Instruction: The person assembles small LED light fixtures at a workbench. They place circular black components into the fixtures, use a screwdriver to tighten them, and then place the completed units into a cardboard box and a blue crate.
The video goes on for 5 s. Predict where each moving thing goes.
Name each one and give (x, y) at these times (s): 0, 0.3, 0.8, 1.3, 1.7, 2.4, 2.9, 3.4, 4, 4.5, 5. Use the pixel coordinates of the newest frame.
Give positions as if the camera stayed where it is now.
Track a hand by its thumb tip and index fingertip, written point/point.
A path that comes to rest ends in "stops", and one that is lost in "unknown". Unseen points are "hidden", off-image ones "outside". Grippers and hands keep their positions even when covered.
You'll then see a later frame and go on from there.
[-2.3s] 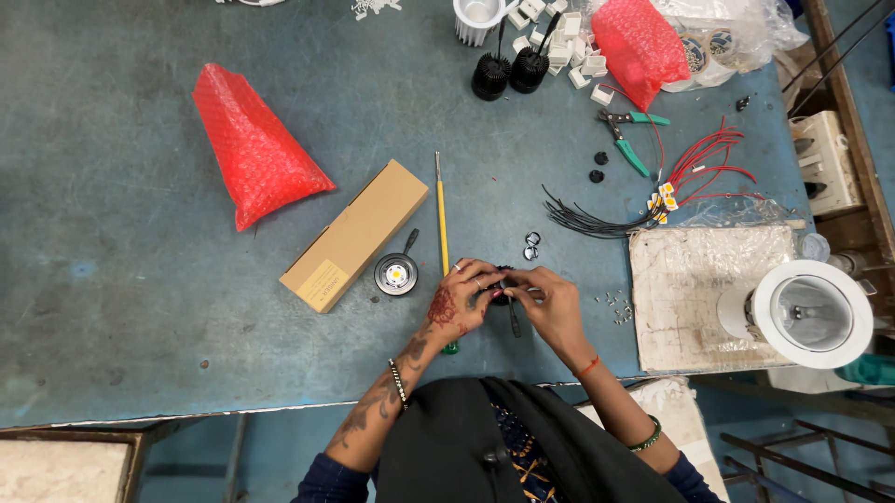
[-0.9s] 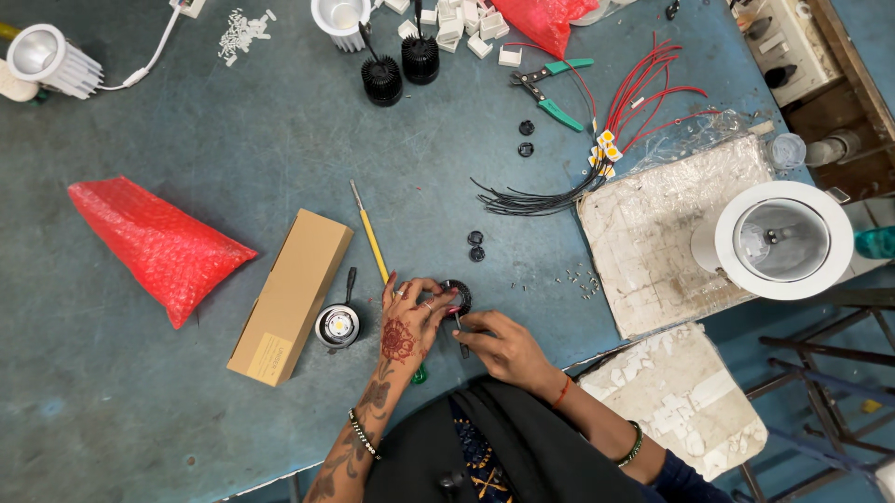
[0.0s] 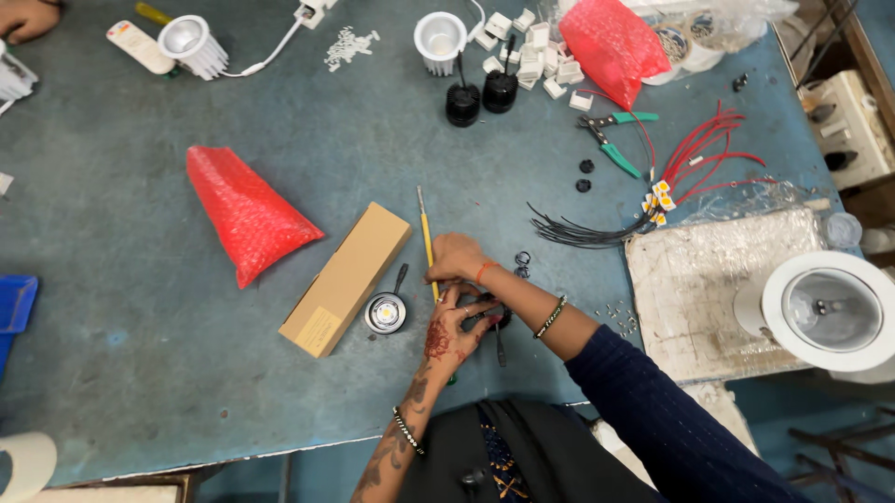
long yellow screwdriver with green handle: (434, 279) (443, 227) (432, 194) (643, 268) (631, 300) (635, 304) (645, 309) (665, 326) (680, 333) (686, 351) (683, 289)
left hand: (494, 322)/(495, 303) (493, 322)/(496, 303) (490, 318)/(497, 303) (493, 317)/(498, 303) (491, 317)/(497, 302) (493, 326)/(499, 306) (489, 326)/(498, 308) (489, 322)/(501, 309) (494, 321)/(503, 306) (496, 321)/(504, 306) (494, 350)/(480, 291)
right hand: (428, 277)/(446, 269) (436, 241)/(455, 242) (434, 211)/(443, 213) (578, 250)/(566, 285) (550, 286)/(538, 316) (545, 293)/(539, 322) (544, 297)/(545, 325) (544, 304)/(561, 325) (545, 308)/(556, 326) (539, 310)/(548, 328) (601, 274)/(588, 310)

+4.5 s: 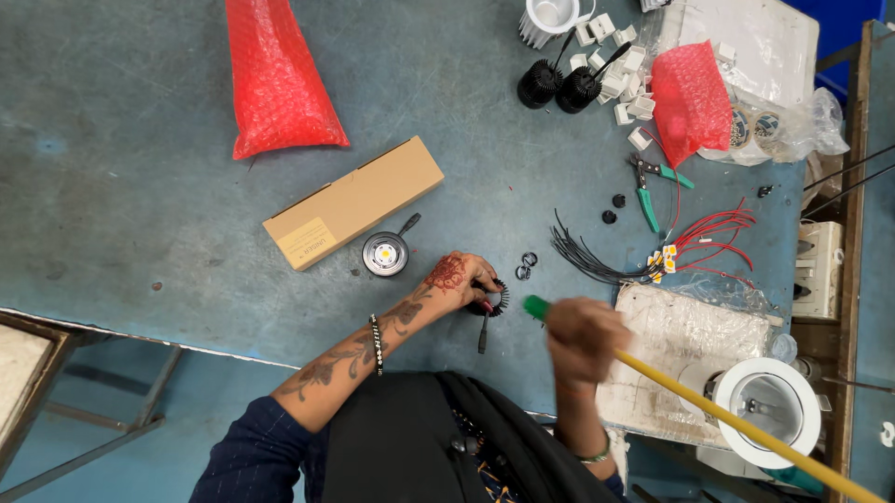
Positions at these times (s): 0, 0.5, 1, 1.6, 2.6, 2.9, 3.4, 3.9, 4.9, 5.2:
long yellow screwdriver with green handle: (692, 397) (707, 342) (693, 363) (662, 306) (498, 263) (483, 258) stops
black finned LED light fixture: (488, 298) (484, 296) (478, 298) (476, 296) (455, 294) (441, 284) (457, 261) (468, 226) stops
left hand: (485, 299)/(498, 288) (480, 327)/(489, 265) (478, 323)/(481, 277) (482, 320)/(481, 273) (446, 276)/(454, 285) (448, 274)/(424, 256) (453, 247)/(438, 237) (441, 235)/(439, 215) (407, 267)/(396, 232) (375, 263)/(358, 236)
right hand: (565, 308)/(557, 327) (637, 298)/(601, 326) (651, 321)/(604, 345) (560, 280)/(548, 308) (482, 307)/(501, 273) (464, 306)/(480, 271) (462, 306)/(480, 271) (462, 305)/(481, 271) (515, 232)/(529, 216) (526, 110)/(562, 94)

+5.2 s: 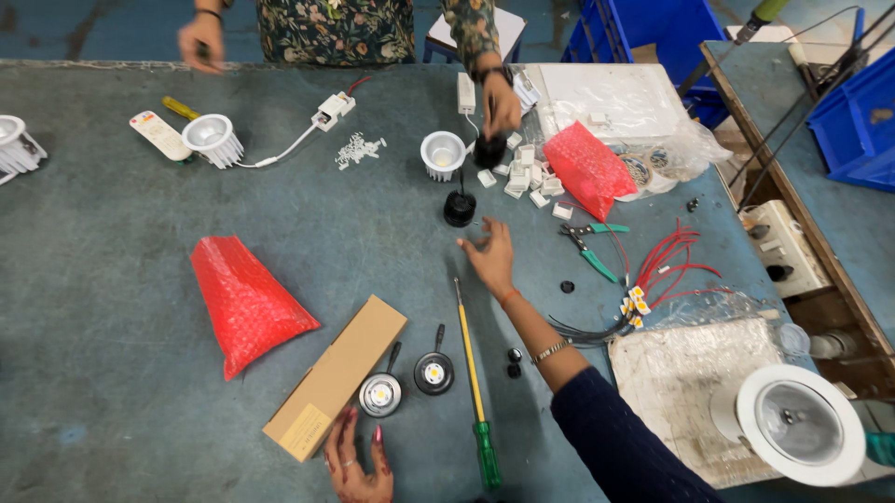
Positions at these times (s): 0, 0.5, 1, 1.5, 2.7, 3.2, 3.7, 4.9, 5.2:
long yellow screwdriver with green handle: (473, 377) (473, 377) (484, 371) (499, 352) stops
black finned LED light fixture: (459, 208) (474, 224) (559, 349) (511, 389) (475, 422) (471, 416) (473, 416) stops
small round black cap: (515, 355) (515, 355) (515, 355) (515, 355) (515, 355) (515, 355) (515, 355) (529, 360) (536, 359)
left hand: (376, 433)/(352, 415) (441, 471)/(442, 453) (522, 484)/(514, 442) (484, 442)/(489, 412) (487, 452)/(469, 393) (481, 433)/(466, 397) (478, 436)/(467, 399) (476, 432)/(483, 409) (476, 432)/(482, 408)
right hand: (460, 242)/(483, 218) (461, 235)/(482, 207) (552, 365)/(577, 328) (504, 414)/(524, 366) (480, 417)/(482, 410) (477, 458)/(476, 439) (486, 458)/(481, 437) (526, 371)/(523, 357) (518, 374)/(514, 365)

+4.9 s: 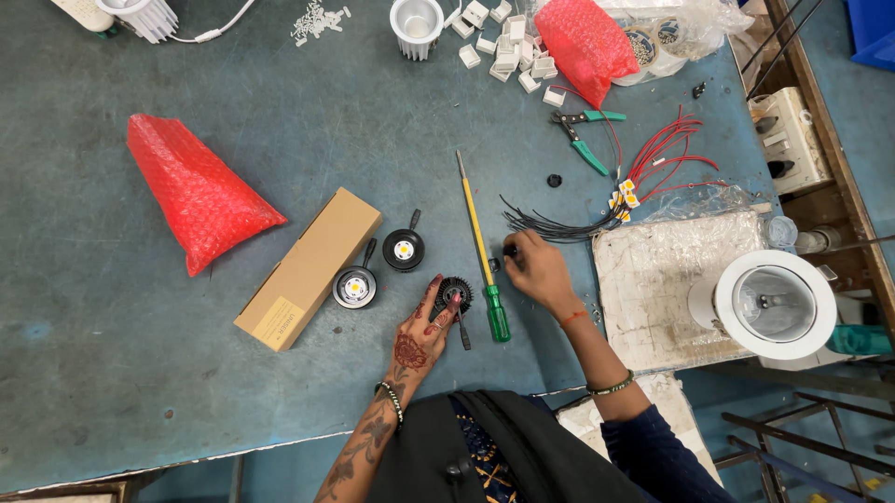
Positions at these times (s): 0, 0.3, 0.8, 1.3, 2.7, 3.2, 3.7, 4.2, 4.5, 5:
small round black cap: (510, 250) (517, 249) (529, 248) (541, 246) (520, 269) (519, 268) (520, 268) (521, 262) (507, 264) (517, 276)
small round black cap: (495, 264) (497, 262) (551, 197) stops
right hand: (506, 260)/(504, 246) (498, 263)/(494, 254) (553, 195)/(556, 190) (536, 253)/(539, 231) (521, 276)/(515, 261) (519, 275)/(513, 261) (519, 273)/(514, 264) (519, 271)/(515, 254) (512, 275)/(507, 256) (532, 281)/(516, 262)

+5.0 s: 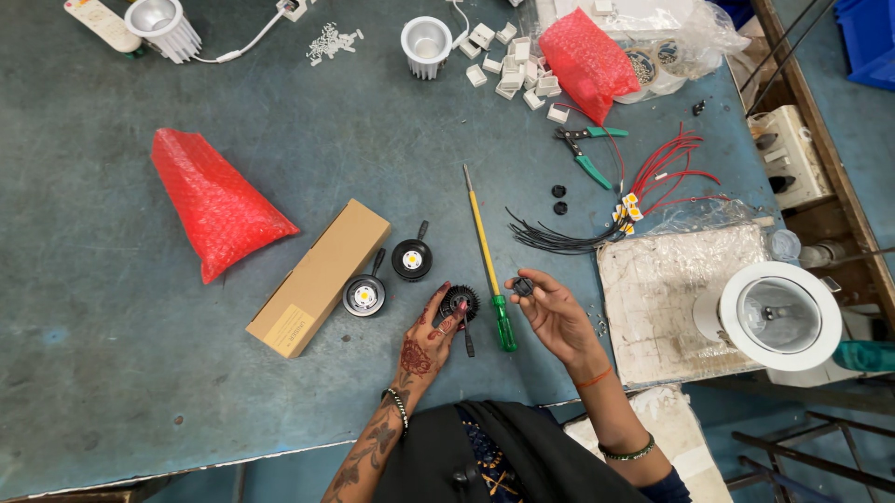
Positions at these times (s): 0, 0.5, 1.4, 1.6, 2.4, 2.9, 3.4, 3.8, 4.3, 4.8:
long yellow screwdriver with green handle: (487, 256) (487, 256) (487, 256) (487, 256) (487, 256) (487, 256) (487, 256) (487, 256) (504, 258) (612, 243)
small round black cap: (523, 286) (498, 291) (486, 292) (482, 294) (462, 297) (463, 295) hidden hidden hidden hidden
right hand: (538, 291)/(522, 272) (501, 300)/(494, 283) (492, 302)/(485, 283) (488, 300)/(481, 283) (466, 304)/(461, 288) (467, 305)/(464, 290) (469, 306)/(465, 273) (492, 289)/(503, 271) (517, 302)/(516, 296) (528, 265)/(519, 299)

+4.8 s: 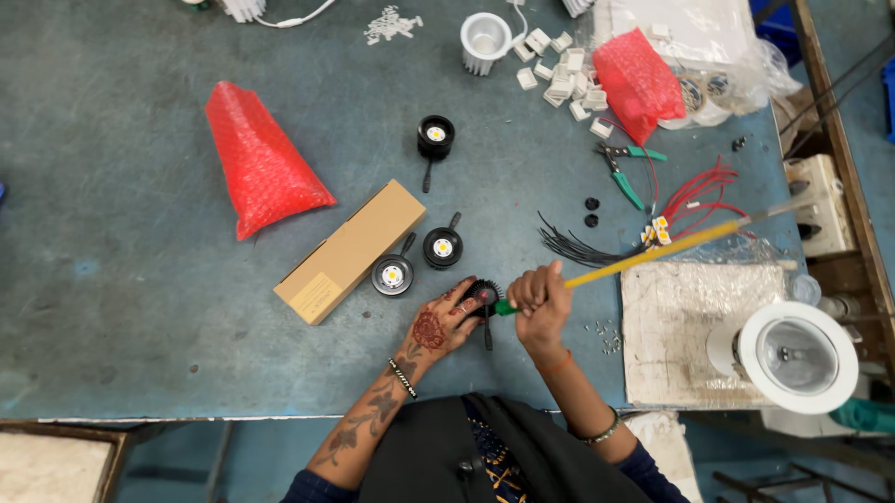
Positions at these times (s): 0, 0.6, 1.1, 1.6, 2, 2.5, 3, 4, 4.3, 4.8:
long yellow screwdriver with green handle: (643, 257) (598, 245) (591, 236) (588, 265) (672, 305) (679, 327) (667, 288) (539, 239) (517, 251) (520, 253)
left hand: (481, 322)/(484, 297) (474, 318)/(481, 299) (472, 300)/(482, 290) (471, 300)/(480, 288) (469, 302)/(476, 293) (470, 301)/(477, 292) (474, 318)/(477, 289) (479, 324)/(491, 286) (474, 294)/(486, 280) (456, 292)/(481, 302)
right hand: (556, 267)/(542, 300) (511, 267)/(513, 299) (508, 264)/(514, 297) (519, 271)/(521, 301) (543, 280)/(543, 306) (531, 299)/(538, 318) (556, 275)/(553, 307) (543, 288)/(537, 284) (524, 315)/(531, 295) (487, 332)/(501, 278)

